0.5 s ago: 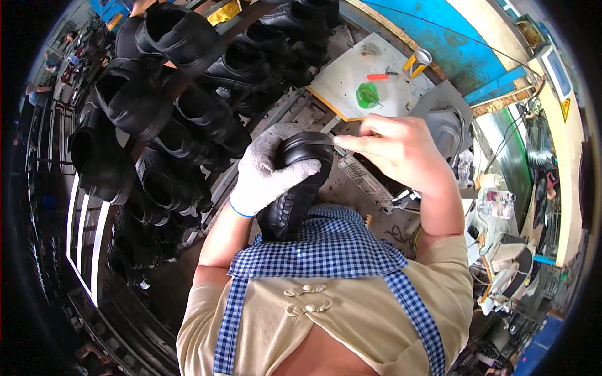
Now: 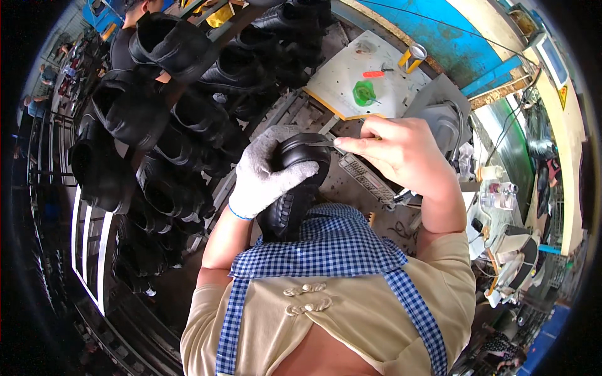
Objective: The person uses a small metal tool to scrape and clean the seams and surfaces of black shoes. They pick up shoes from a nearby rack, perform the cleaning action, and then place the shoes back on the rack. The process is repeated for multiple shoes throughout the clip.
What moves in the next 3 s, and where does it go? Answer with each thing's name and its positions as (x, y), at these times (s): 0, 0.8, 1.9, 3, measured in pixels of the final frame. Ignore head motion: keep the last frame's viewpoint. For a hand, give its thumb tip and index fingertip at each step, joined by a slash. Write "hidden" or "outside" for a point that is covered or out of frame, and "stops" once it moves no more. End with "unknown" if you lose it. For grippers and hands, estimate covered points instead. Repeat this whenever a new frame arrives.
black shoe: (294, 186) (286, 185) (273, 146) (306, 138)
small metal scraping tool with yellow handle: (336, 144) (325, 141) hidden (364, 120)
left hand: (314, 171)/(301, 139) (304, 173)/(290, 139) (229, 129)/(231, 99) (260, 155)/(267, 146)
right hand: (363, 151)/(343, 144) (350, 152)/(326, 144) (343, 182)/(349, 147) (324, 151)/(343, 106)

